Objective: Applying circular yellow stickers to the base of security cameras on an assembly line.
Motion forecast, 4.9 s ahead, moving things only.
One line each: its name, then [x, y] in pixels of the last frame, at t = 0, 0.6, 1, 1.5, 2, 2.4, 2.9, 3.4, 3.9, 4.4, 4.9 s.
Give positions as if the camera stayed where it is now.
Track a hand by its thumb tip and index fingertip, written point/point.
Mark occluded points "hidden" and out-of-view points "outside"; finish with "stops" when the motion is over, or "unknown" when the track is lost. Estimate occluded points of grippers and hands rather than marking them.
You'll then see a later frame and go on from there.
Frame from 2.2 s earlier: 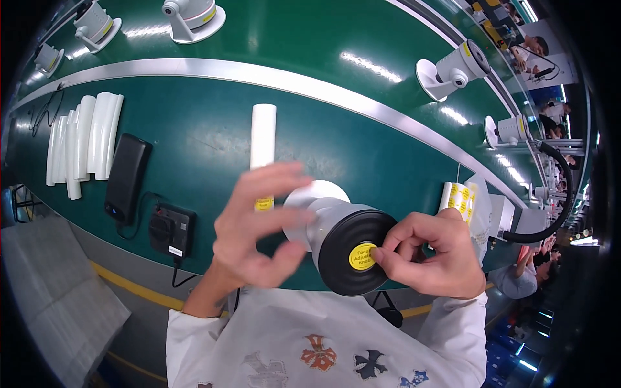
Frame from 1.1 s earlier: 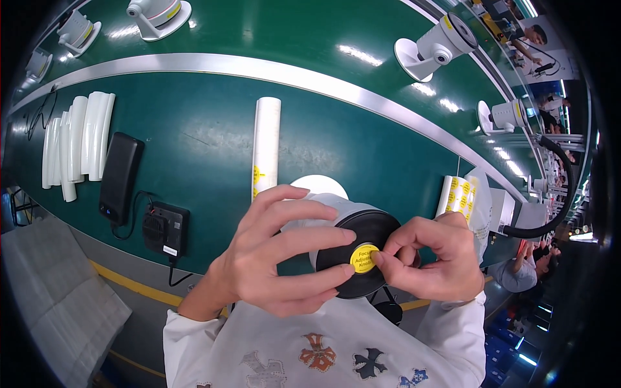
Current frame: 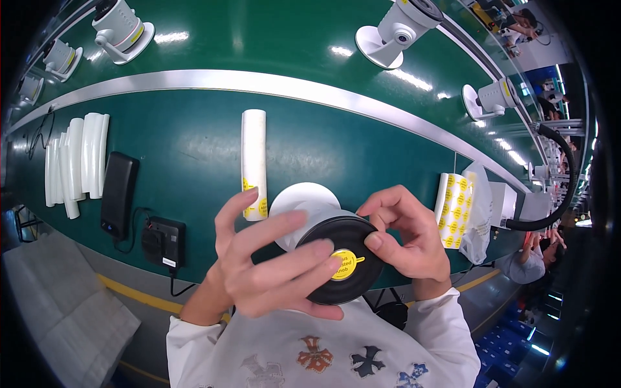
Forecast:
white security camera with black end: [325, 242] [335, 234] [372, 248] [352, 231] [379, 164] [407, 54] [398, 29] stops
white security camera with black end: [396, 31] [396, 31] [396, 31] [396, 31] [396, 31] [396, 31] outside [362, 259] [381, 266] stops
rolled white sticker sheet: [254, 164] [254, 164] [254, 164] [254, 164] [254, 164] [275, 170] [245, 146] [316, 112] [389, 109] [356, 124] [312, 170]
round yellow sticker: [343, 264] [357, 250] [461, 264] [347, 221] hidden hidden hidden hidden hidden hidden hidden
round yellow sticker: hidden hidden hidden hidden hidden hidden [252, 199] [354, 180] [422, 186] [433, 185] [411, 295]
left hand: [342, 301]/[334, 264] [327, 303]/[324, 250] [265, 251]/[309, 168] [300, 207]/[313, 158] [287, 136]/[306, 114] [291, 166]/[261, 124] [244, 126]/[238, 104] [319, 102]/[316, 70] [415, 136]/[405, 79] [397, 121]/[354, 84] [308, 176]/[287, 141]
right hand: [365, 242]/[365, 211] [348, 265]/[331, 198] [436, 177]/[368, 177] [376, 271]/[357, 192] [435, 192]/[433, 116] [414, 41]/[427, 34] [354, 2]/outside [389, 310]/[371, 229] [423, 195]/[433, 166] [443, 205]/[457, 198] [426, 296]/[433, 287]

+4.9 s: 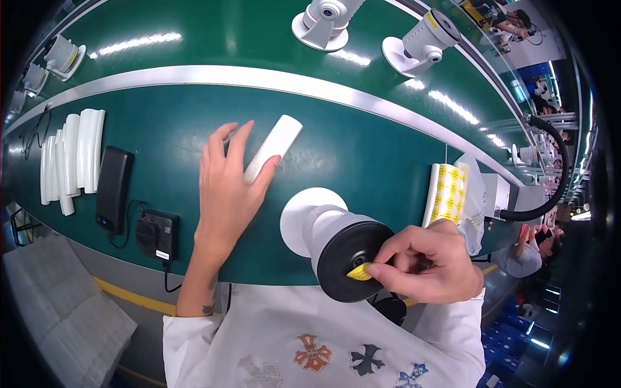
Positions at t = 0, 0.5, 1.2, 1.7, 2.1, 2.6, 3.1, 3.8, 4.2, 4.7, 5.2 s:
white security camera with black end: [337, 244] [337, 244] [330, 241] [325, 239] [322, 240] [319, 238] [324, 233] [336, 232] [299, 224] [312, 196] [327, 145]
rolled white sticker sheet: [273, 152] [278, 175] stops
round yellow sticker: [360, 273] [355, 266] [347, 265] [343, 264] [346, 262] [344, 260] [350, 245] [480, 226] [416, 196] hidden hidden
left hand: [270, 159]/[249, 127] [306, 265]/[317, 246] [308, 278]/[326, 288] [325, 303]/[331, 280] [329, 297]/[343, 276] [329, 314]/[337, 276] [318, 284]/[326, 239] [230, 175]/[308, 162] [212, 160]/[286, 136] [271, 176]/[278, 131] [251, 155]/[274, 110]
right hand: [376, 275]/[384, 267] [368, 261]/[381, 255] [363, 259]/[375, 257] [356, 259]/[370, 256] [361, 239]/[369, 204] [355, 235]/[356, 207] [339, 264]/[321, 197] [383, 224]/[417, 124] [371, 194]/[354, 146] [320, 222]/[318, 167] [365, 203]/[357, 128]

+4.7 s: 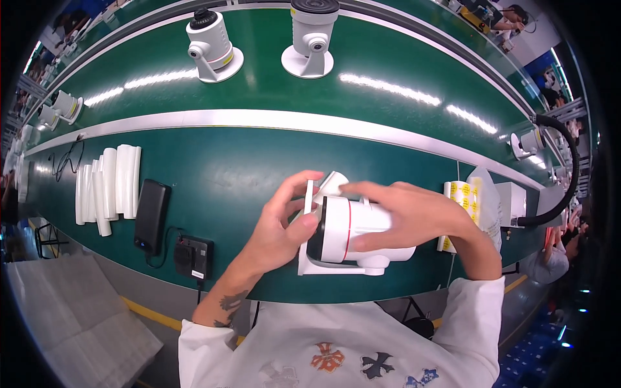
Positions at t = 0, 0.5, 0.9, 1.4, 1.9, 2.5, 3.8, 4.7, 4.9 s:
white security camera with black end: [357, 231] [373, 201] [405, 83] [209, 58] stops
white security camera with black end: [310, 37] [310, 37] [310, 37] [256, 31] [352, 255] [346, 264] [346, 264] [349, 264] [351, 264]
rolled white sticker sheet: [330, 186] [330, 186] [326, 203] [247, 160] [270, 159] [319, 143] [287, 179] [258, 179] [258, 179]
round yellow sticker: hidden hidden hidden hidden hidden [346, 196] [364, 291] [370, 283] [369, 282]
left hand: [318, 213]/[319, 173] [304, 198]/[314, 153] [329, 233]/[318, 190] [256, 172]/[248, 147] [276, 169]/[266, 140] [318, 138]/[330, 125] [298, 192]/[280, 162] [347, 313]/[356, 301] [347, 312]/[358, 297]
right hand: [360, 248]/[354, 201] [395, 230]/[385, 166] [399, 92]/[399, 67] [265, 36]/outside [383, 290]/[360, 221] [380, 202]/[387, 166] [383, 293]/[390, 287] [385, 280]/[393, 275] [390, 271]/[399, 250]

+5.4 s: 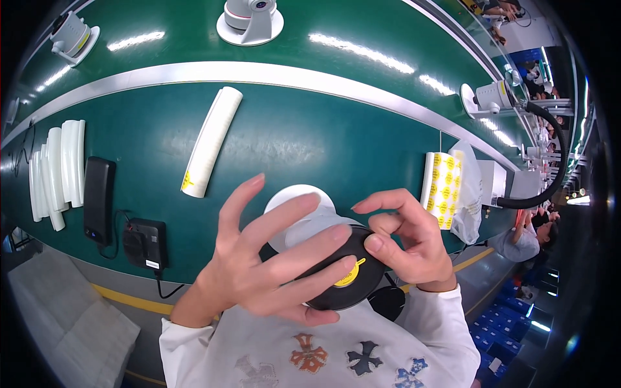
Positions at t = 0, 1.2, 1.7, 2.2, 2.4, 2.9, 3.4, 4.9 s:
white security camera with black end: [325, 245] [327, 252] [359, 246] [389, 280] [365, 275] [324, 223] [346, 208] outside
white security camera with black end: [487, 99] [487, 99] [487, 99] [487, 99] [487, 99] [487, 99] [487, 99] [446, 76]
rolled white sticker sheet: [211, 142] [211, 142] [211, 142] [211, 142] [211, 142] [211, 142] [211, 142] [239, 138]
round yellow sticker: [345, 273] [346, 271] [443, 247] [459, 275] [465, 286] [299, 216] hidden hidden
left hand: [341, 311]/[347, 266] [338, 295]/[337, 226] [285, 279]/[244, 149] [270, 249]/[321, 166] [238, 237]/[310, 163] [297, 243]/[287, 154] [253, 229]/[270, 134] [246, 153]/[247, 121]
right hand: [367, 241]/[360, 207] [386, 309]/[327, 219] [447, 313]/[415, 181] [458, 274]/[435, 126] [405, 336]/[482, 202] [316, 257]/[327, 186] [383, 243]/[361, 159] [470, 78]/[491, 68]

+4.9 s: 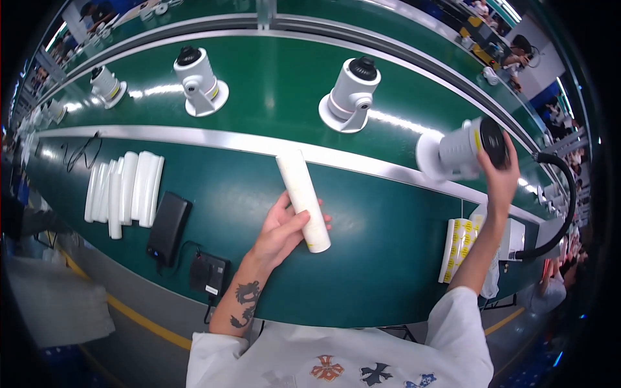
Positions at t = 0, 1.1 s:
white security camera with black end: [462, 150] [384, 286]
rolled white sticker sheet: [303, 201] [372, 181]
left hand: [308, 213]/[309, 189] [398, 208]/[399, 173]
right hand: [478, 151]/[500, 134] [406, 230]/[414, 216]

